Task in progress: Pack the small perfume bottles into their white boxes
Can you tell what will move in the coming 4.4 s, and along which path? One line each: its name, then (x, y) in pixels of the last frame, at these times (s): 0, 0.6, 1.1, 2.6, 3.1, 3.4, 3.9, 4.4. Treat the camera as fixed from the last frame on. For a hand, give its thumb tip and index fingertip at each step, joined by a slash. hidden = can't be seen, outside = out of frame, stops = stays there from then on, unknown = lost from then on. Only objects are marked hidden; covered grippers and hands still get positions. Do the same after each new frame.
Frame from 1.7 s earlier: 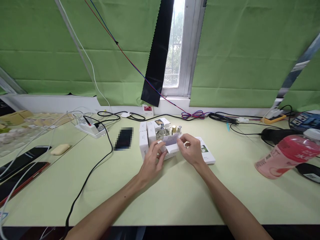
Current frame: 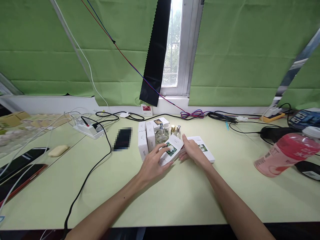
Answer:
left hand: (171, 161)/(171, 150) (169, 161)/(171, 146) (170, 161)/(173, 144) (170, 160)/(171, 147) (170, 160)/(172, 146) (170, 160)/(171, 146) (170, 159)/(171, 148) (166, 154)/(167, 148)
right hand: (180, 133)/(180, 148) (173, 139)/(174, 149) (174, 138)/(171, 150) (181, 138)/(180, 126) (180, 140)/(176, 126) (181, 139)/(176, 126) (183, 136)/(179, 128) (182, 138)/(181, 127)

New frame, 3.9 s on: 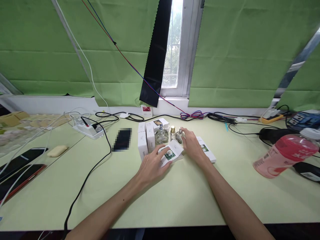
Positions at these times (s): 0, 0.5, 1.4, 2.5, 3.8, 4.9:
left hand: (170, 160)/(171, 149) (166, 154)/(167, 149) (165, 155)/(167, 151) (165, 155)/(167, 152) (154, 149)/(158, 147) (172, 159)/(175, 149)
right hand: (183, 137)/(179, 129) (182, 139)/(180, 127) (178, 142)/(180, 125) (178, 143)/(180, 127) (182, 138)/(184, 126) (183, 141)/(182, 128)

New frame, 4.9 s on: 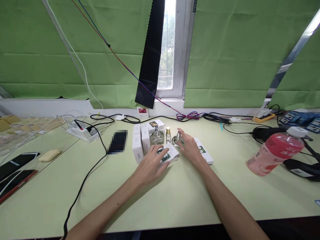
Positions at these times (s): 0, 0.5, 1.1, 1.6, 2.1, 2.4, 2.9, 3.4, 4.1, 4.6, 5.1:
round glass perfume bottle with silver cap: (178, 140) (178, 140) (178, 141) (178, 140) (179, 140) (180, 137) (180, 136) (176, 139) (173, 141) (172, 141) (171, 142)
left hand: (168, 161)/(170, 151) (172, 165)/(176, 144) (170, 164)/(173, 147) (171, 163)/(170, 150) (174, 160)/(170, 146) (172, 157)/(167, 144) (172, 156)/(164, 143) stops
right hand: (179, 142)/(177, 129) (178, 142)/(176, 130) (179, 146)/(175, 129) (179, 144)/(177, 130) (180, 142)/(179, 131) (181, 137)/(183, 127) (182, 133)/(188, 126) (178, 135)/(183, 128) (175, 137)/(180, 129) (173, 139)/(180, 131) (172, 139)/(179, 132)

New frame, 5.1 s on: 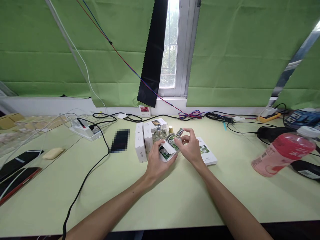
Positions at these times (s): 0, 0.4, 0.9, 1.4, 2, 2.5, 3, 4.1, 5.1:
right hand: (175, 138)/(182, 131) (175, 139)/(182, 131) (175, 140)/(182, 133) (174, 141)/(182, 134) (173, 142)/(180, 135) (172, 143)/(179, 136) (172, 142)/(180, 138) (172, 142)/(180, 140) (173, 141)/(179, 142)

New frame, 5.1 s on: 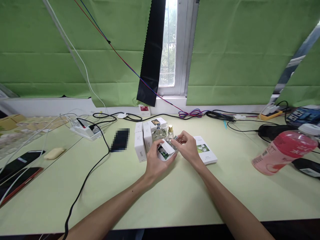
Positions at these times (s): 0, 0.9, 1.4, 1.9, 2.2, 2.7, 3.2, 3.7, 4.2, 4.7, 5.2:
left hand: (174, 153)/(165, 142) (175, 154)/(165, 143) (175, 154)/(165, 143) (175, 154)/(165, 143) (175, 153)/(165, 143) (174, 154)/(165, 143) (174, 154)/(164, 143) (174, 153)/(164, 142) (175, 154)/(164, 143) (176, 156)/(163, 144) (179, 160)/(160, 146)
right hand: (172, 140)/(178, 141) (172, 141)/(177, 143) (172, 141)/(176, 145) (171, 142)/(173, 147) (171, 143)/(173, 148) (171, 143)/(173, 149) (170, 142)/(172, 150) (169, 140)/(170, 147) (178, 132)/(176, 137) (173, 134)/(175, 136) (174, 138)/(174, 134)

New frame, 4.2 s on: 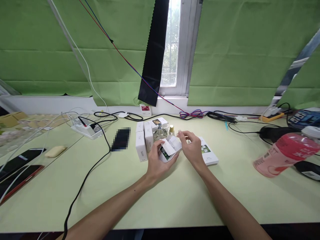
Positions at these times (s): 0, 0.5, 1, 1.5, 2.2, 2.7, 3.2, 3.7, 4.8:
left hand: (176, 154)/(165, 143) (178, 157)/(165, 144) (181, 161)/(162, 146) (174, 154)/(160, 142) (168, 150)/(160, 142) (168, 151)/(159, 141) (169, 151)/(160, 141) (172, 155)/(161, 139) (173, 153)/(162, 139)
right hand: (179, 132)/(177, 137) (175, 134)/(176, 136) (175, 138)/(175, 134) (173, 138)/(173, 135) (171, 139)/(173, 136) (168, 143)/(171, 138) (168, 145)/(171, 139) stops

